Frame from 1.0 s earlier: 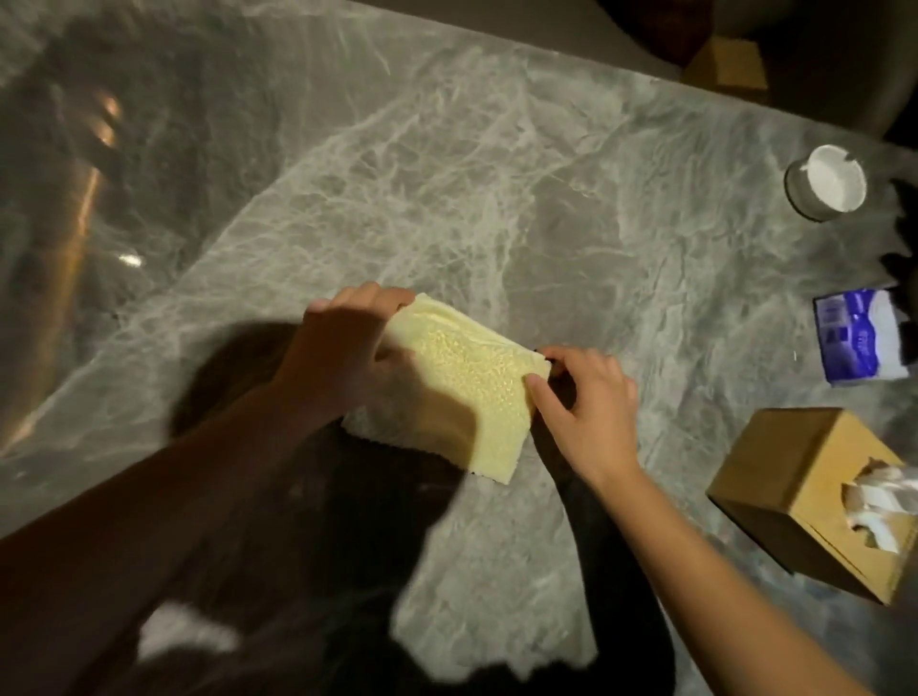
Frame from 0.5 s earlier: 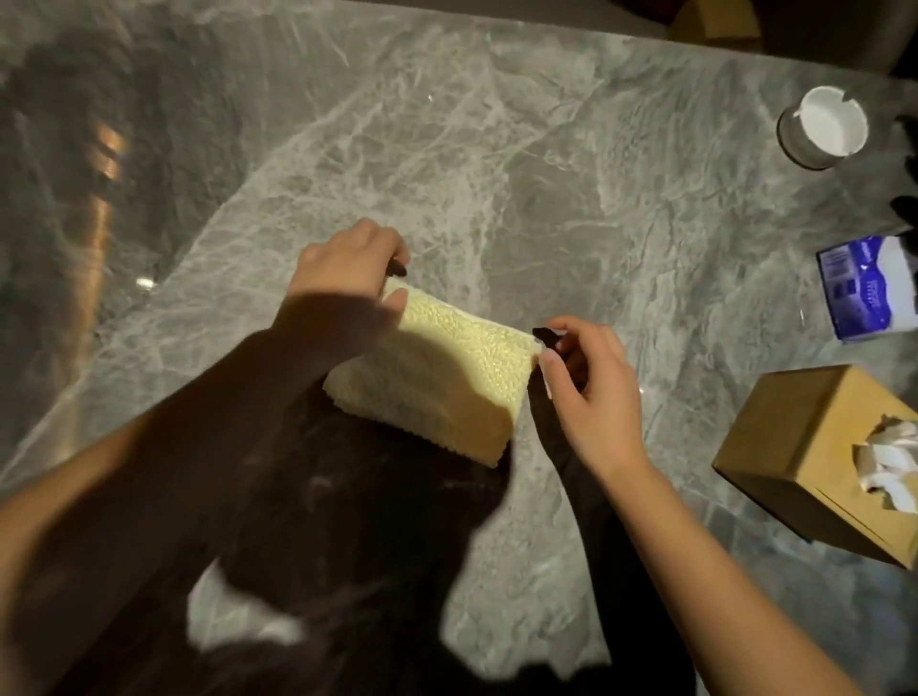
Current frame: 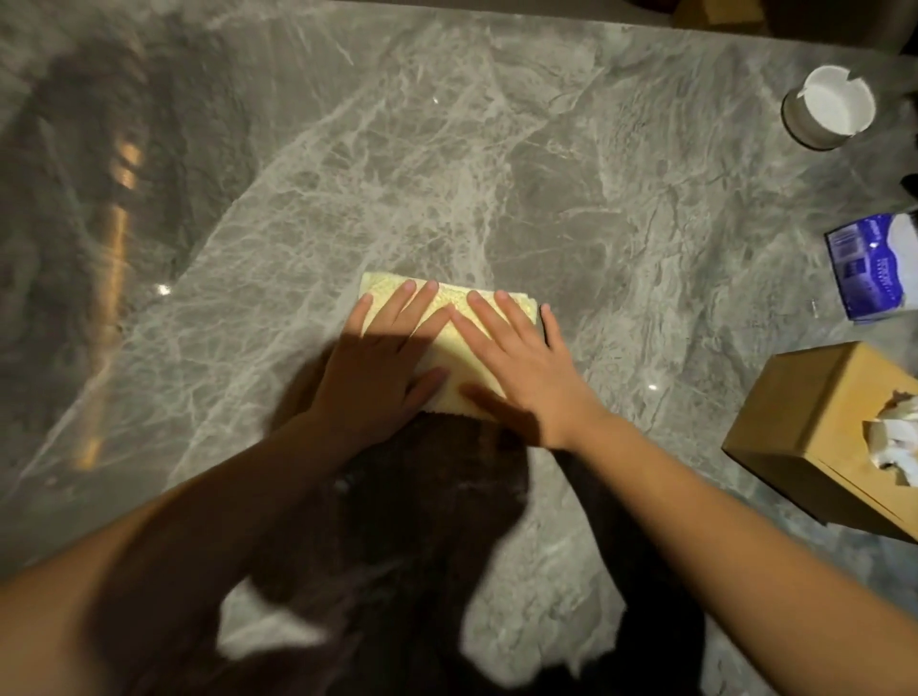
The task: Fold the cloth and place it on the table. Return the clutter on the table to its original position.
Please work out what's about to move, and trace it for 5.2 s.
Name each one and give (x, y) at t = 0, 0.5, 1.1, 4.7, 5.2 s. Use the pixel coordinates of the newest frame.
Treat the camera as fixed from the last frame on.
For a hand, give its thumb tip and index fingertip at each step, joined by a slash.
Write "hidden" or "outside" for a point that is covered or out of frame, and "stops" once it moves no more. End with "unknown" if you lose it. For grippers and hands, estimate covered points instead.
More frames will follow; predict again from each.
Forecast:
yellow cloth: (448, 346) (448, 338) (446, 339) (485, 340) (485, 340)
white round ashtray: (831, 106) (831, 106) (831, 106) (902, 147) (896, 152)
blue and white tissue pack: (875, 265) (875, 265) (875, 265) (875, 265) (907, 248)
left hand: (442, 372)/(441, 315) (445, 361)/(438, 302) (540, 333)/(517, 249) outside/(863, 153) outside
right hand: (463, 382)/(460, 307) (458, 384)/(458, 296) (521, 336)/(529, 251) outside outside

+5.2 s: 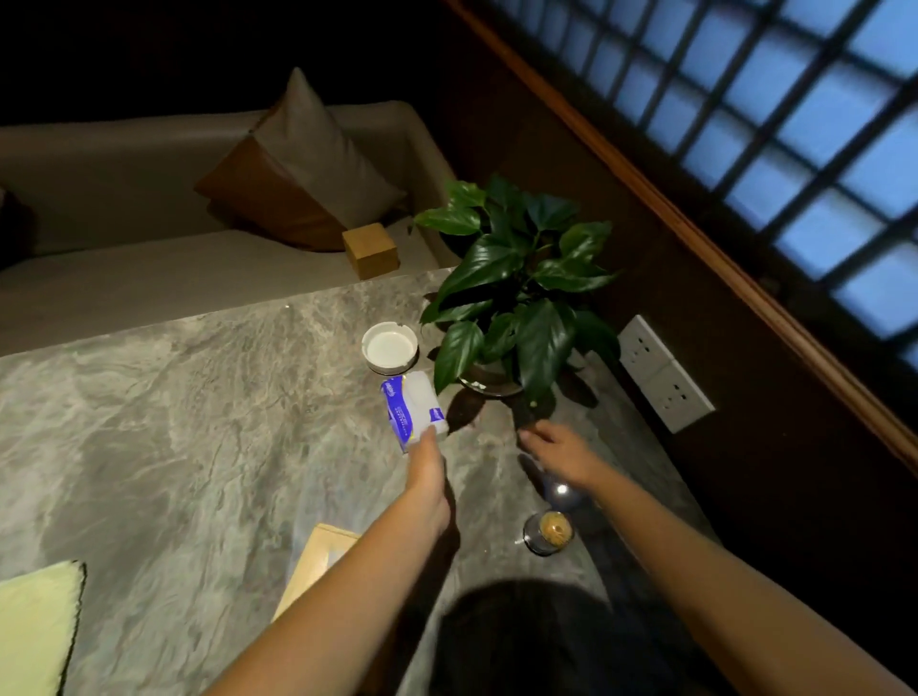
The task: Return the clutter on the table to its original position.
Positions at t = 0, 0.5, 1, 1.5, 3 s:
small jar with wooden lid: (548, 532) (548, 531) (525, 487) (523, 487) hidden
wooden tissue box: (318, 568) (318, 568) (318, 568) (318, 568) (446, 517)
left hand: (436, 421)/(452, 432) (531, 515)/(552, 534) (516, 467)/(547, 494) (400, 469)/(385, 459) (421, 520)/(411, 492)
right hand: (519, 439)/(517, 447) (559, 510)/(549, 520) (532, 474)/(520, 479) (447, 518)/(455, 547) (474, 447)/(473, 458)

